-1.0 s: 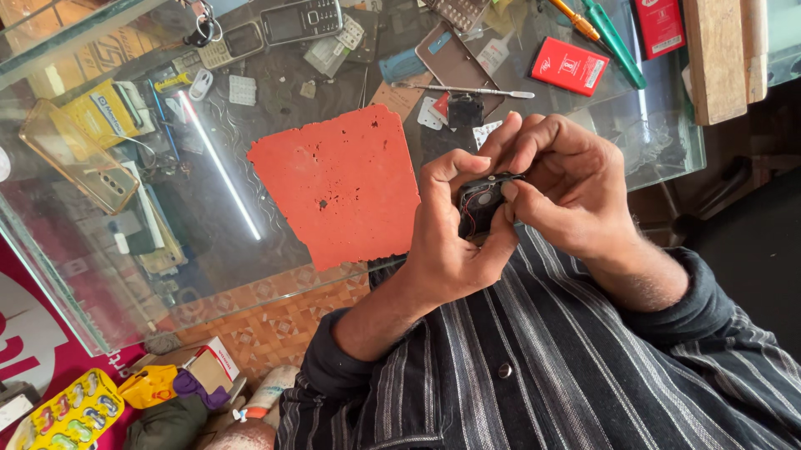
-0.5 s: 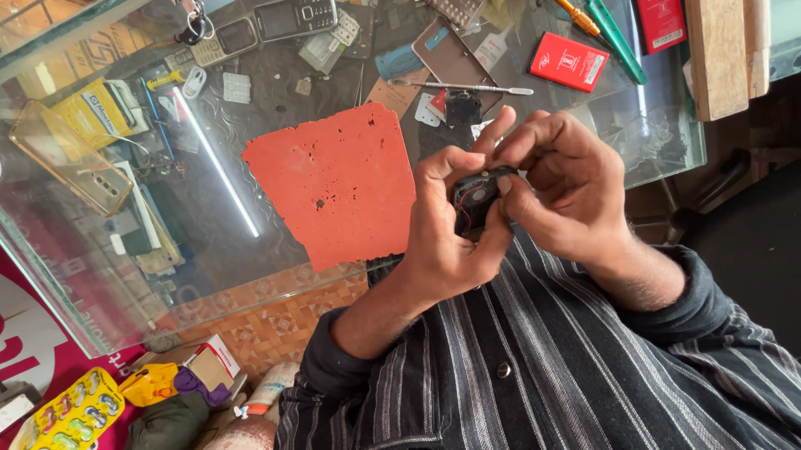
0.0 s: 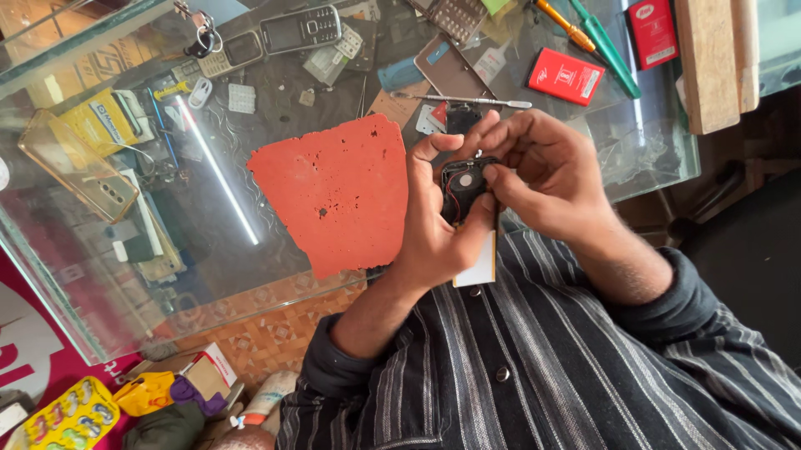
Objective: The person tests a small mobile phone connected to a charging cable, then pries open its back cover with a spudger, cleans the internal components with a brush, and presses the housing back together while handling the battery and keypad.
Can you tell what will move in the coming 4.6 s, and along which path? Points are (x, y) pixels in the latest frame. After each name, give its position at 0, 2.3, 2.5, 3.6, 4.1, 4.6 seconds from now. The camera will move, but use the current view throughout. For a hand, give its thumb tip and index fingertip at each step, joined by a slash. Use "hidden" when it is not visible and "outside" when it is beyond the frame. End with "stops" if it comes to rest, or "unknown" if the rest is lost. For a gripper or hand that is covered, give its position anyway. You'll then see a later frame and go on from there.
opened black phone body with white display panel: (471, 222) (299, 226) stops
phone front housing with keypad: (456, 14) outside (336, 47) (394, 176) (397, 171) (413, 181)
light green cloth: (496, 4) outside (363, 62) (373, 197) (374, 151) (384, 146)
left hand: (488, 200)/(459, 149) (341, 103)/(336, 59) (320, 98)/(329, 39) (343, 141)/(406, 99) (350, 142)/(408, 100) (362, 140)/(424, 106)
right hand: (489, 167)/(487, 147) outside (359, 72)/(368, 6) (447, 181)/(429, 177) (433, 170)/(408, 148) (426, 197)/(396, 167)

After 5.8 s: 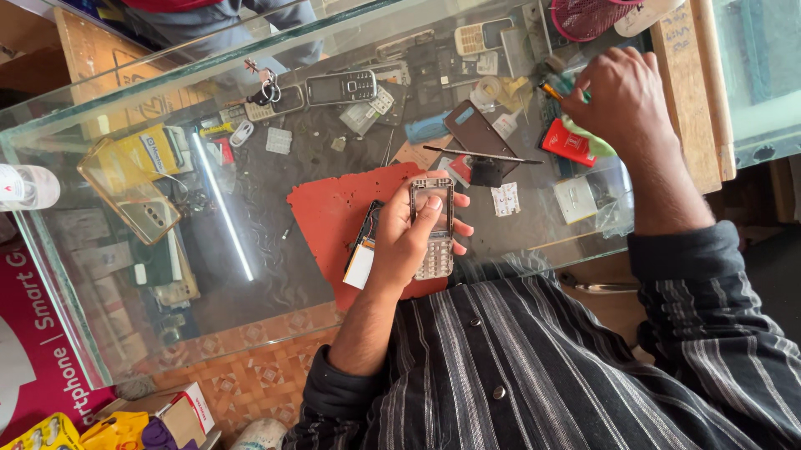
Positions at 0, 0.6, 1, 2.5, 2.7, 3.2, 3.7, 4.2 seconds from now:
phone front housing with keypad: (432, 229) (432, 225) (444, 235) (378, 173) (392, 174) (427, 191) (392, 186) (423, 212)
green toothbrush: (576, 87) (478, 179) (487, 196) (462, 224) (461, 230) (455, 227) (474, 238) (499, 198)
left hand: (435, 199)/(445, 178) (431, 190)/(443, 170) (442, 203)/(456, 182) (328, 161)/(322, 114) (346, 159)/(354, 123) (346, 191)/(412, 146) (307, 185)/(352, 140) (349, 184)/(400, 152)
right hand: (558, 82)/(573, 82) (481, 181)/(461, 156) (499, 195)/(485, 189) (463, 215)/(463, 219) (468, 221)/(463, 216) (463, 233)/(449, 215) (480, 235)/(471, 223) (495, 210)/(496, 211)

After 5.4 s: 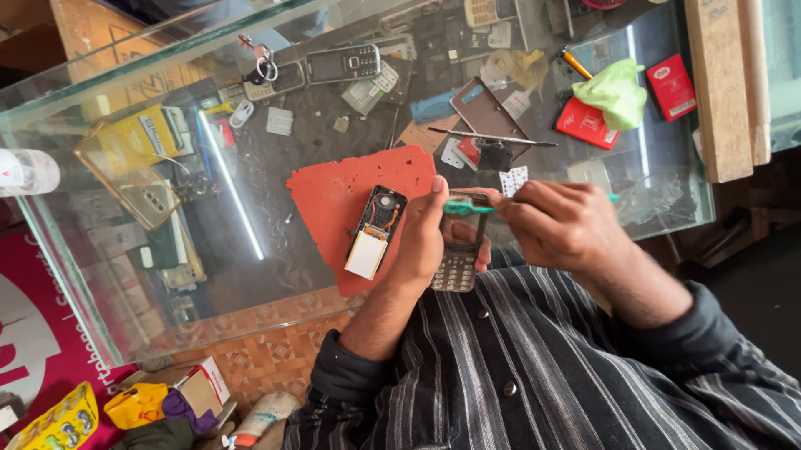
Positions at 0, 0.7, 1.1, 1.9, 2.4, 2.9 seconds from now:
phone front housing with keypad: (459, 243) (443, 232) (445, 233) (453, 233) (469, 209) (470, 223)
light green cloth: (613, 93) (613, 93) (590, 93) (462, 189) (481, 182) (470, 176)
green toothbrush: (519, 205) (633, 63) (639, 74) stops
left hand: (433, 176)/(489, 196) (404, 176)/(471, 174) (405, 178)/(474, 170) (427, 181)/(481, 171) (472, 209)/(477, 152) (455, 187)/(469, 155)
right hand: (523, 207)/(509, 205) (610, 82)/(611, 60) (591, 95)/(600, 83) (478, 222)/(462, 197) (476, 195)/(476, 188) (501, 199)/(476, 174)

